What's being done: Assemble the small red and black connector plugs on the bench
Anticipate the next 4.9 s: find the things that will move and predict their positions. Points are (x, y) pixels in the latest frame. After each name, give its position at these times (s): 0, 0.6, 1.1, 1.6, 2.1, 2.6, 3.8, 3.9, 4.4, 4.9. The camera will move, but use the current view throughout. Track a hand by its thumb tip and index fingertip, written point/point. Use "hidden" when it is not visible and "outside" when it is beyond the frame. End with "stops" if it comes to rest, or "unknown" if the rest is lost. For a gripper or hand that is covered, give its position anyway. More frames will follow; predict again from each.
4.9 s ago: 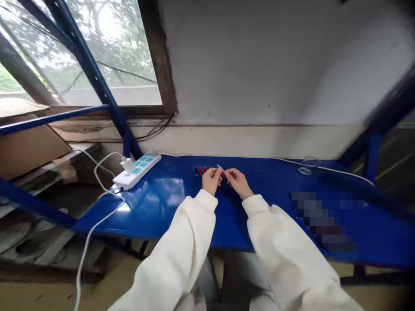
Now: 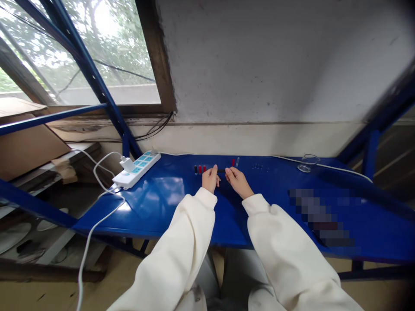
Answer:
black connector plug: (219, 171) (222, 171) (212, 171) (222, 173) (222, 173) (232, 172) (233, 166) stops
clear plastic connector piece: hidden hidden (223, 172) (220, 167) hidden hidden hidden hidden (237, 165) (238, 167)
left hand: (217, 165)/(218, 176) (222, 168)/(222, 171) (212, 164)/(214, 170) (221, 166)/(220, 171) (219, 166)/(221, 171) (222, 170)/(223, 173) (226, 176)/(227, 179) (226, 176)/(227, 179) (225, 176)/(226, 179) (212, 171)/(204, 163)
right hand: (227, 170)/(228, 178) (231, 167)/(231, 179) (226, 175)/(226, 174) (224, 173)/(223, 174) (221, 178)/(222, 179) (230, 175)/(232, 176) (233, 169)/(235, 169) (234, 170)/(236, 169) (237, 169)/(239, 170) (239, 170)/(241, 171)

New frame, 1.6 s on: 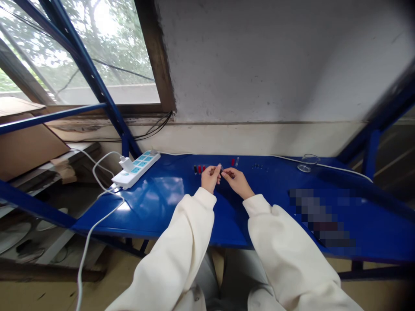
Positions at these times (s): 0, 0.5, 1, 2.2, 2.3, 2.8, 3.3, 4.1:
black connector plug: (221, 173) (221, 173) (232, 172) (233, 166) stops
red connector plug: (204, 168) (204, 168) (204, 168) (204, 168) (204, 168) (204, 168) (211, 168) (223, 170)
clear plastic connector piece: (220, 167) hidden hidden hidden hidden (237, 165) stops
left hand: (220, 166)/(219, 170) (219, 166)/(221, 171) (222, 169)/(223, 173) (225, 176)/(227, 179) (225, 176)/(227, 179) (224, 176)/(226, 179) (211, 171)/(204, 162) (223, 168)/(223, 168)
right hand: (224, 173)/(222, 174) (221, 178)/(222, 179) (230, 175)/(232, 176) (233, 169)/(235, 169) (234, 170)/(236, 169) (236, 169)/(238, 170) (238, 170)/(241, 170) (231, 167)/(230, 177)

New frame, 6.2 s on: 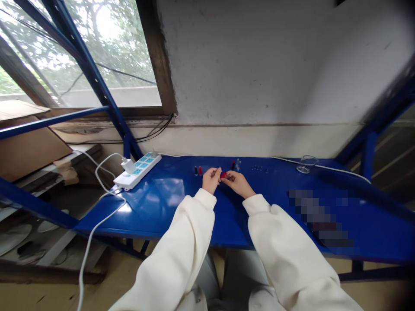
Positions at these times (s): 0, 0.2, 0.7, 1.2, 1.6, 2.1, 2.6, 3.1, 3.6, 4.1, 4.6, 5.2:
red connector plug: (224, 175) (237, 172) (235, 171) stops
red connector plug: (200, 171) (200, 171) (200, 171) (200, 171) (200, 171) (200, 171) (207, 172) (213, 174) (221, 170) (218, 170) (211, 167) (222, 175)
left hand: (221, 168)/(221, 173) (220, 170)/(221, 173) (221, 171)/(222, 175) (221, 171)/(222, 175) (221, 172)/(223, 177) (214, 172)/(211, 166) (206, 172)/(200, 163) (213, 170)/(214, 171) (221, 169)/(222, 168) (219, 167)/(218, 169) (215, 165)/(213, 168) (222, 169)/(221, 173)
right hand: (223, 179)/(224, 179) (235, 175)/(237, 177) (234, 173)/(236, 174) (234, 172)/(235, 173) (238, 173)/(238, 174) (236, 173)/(239, 175) (238, 173)/(240, 177) (230, 169)/(231, 176) (228, 169)/(229, 179) (224, 172)/(223, 171) stops

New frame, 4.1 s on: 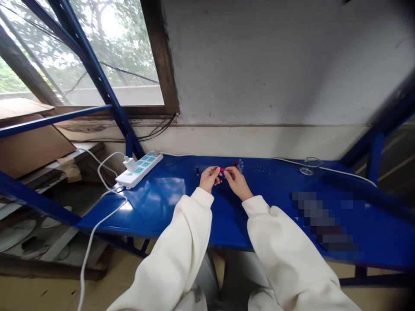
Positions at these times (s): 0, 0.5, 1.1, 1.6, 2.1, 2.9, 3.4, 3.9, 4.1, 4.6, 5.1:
red connector plug: (220, 170) (213, 168) (223, 175) (221, 174) (226, 176) (237, 173) stops
clear plastic connector piece: hidden (222, 173) (221, 167) hidden hidden hidden hidden (241, 171) stops
left hand: (220, 168)/(219, 169) (216, 166)/(214, 168) (223, 169)/(222, 173) (220, 168)/(220, 171) (222, 171)/(221, 172) (227, 179)/(227, 182) (227, 179)/(227, 182) (227, 178)/(227, 182) (225, 175)/(225, 170) (204, 170)/(187, 167) (206, 166)/(197, 166)
right hand: (226, 173)/(225, 171) (226, 176)/(225, 176) (226, 174)/(223, 174) (222, 178)/(222, 177) (224, 179)/(225, 179) (236, 176)/(237, 177) (236, 176)/(237, 176) (239, 176)/(240, 176) (243, 177)/(242, 175) (239, 175)/(242, 177) (239, 173)/(242, 180)

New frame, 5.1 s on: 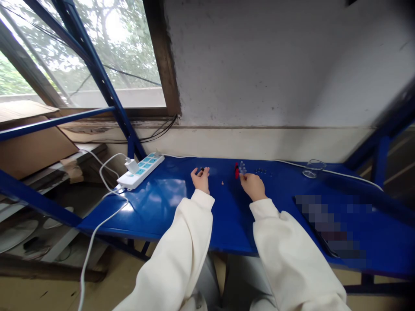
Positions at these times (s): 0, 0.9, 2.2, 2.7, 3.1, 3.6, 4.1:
black connector plug: (200, 173) (221, 170) (220, 171) (219, 170) (220, 171) (221, 171) (225, 173)
left hand: (207, 168)/(199, 168) (223, 171)/(224, 169) (221, 170)/(222, 168) (220, 170)/(221, 168) (221, 170)/(222, 169) (222, 171)/(222, 169) (224, 172)/(225, 171)
right hand: (241, 175)/(243, 182) (229, 174)/(228, 181) (231, 175)/(229, 175) (230, 175)/(229, 174) (230, 175)/(228, 175) (232, 174)/(229, 172) (235, 172)/(233, 178)

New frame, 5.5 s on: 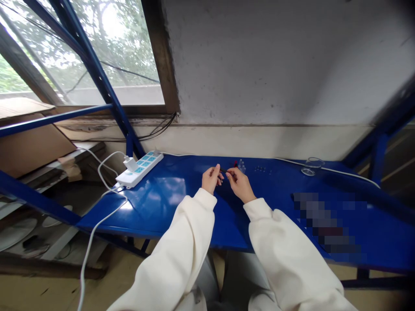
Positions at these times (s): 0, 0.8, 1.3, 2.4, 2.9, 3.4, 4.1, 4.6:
black connector plug: (220, 174) (214, 172) (233, 178) (230, 176) (214, 170) (215, 170) (218, 173) (220, 173)
clear plastic connector piece: hidden (230, 174) (242, 177) (243, 176) (226, 166) (224, 170) (226, 175) (226, 174)
left hand: (219, 166)/(221, 172) (221, 168)/(218, 171) (238, 180)/(236, 180) (230, 177)/(232, 176) (216, 169)/(215, 168) (214, 169)/(214, 168) (222, 172)/(225, 168) (224, 173)/(222, 171)
right hand: (228, 174)/(226, 173) (234, 179)/(233, 179) (244, 180)/(245, 180) (244, 181)/(246, 181) (226, 173)/(228, 173) (224, 180)/(226, 180) stops

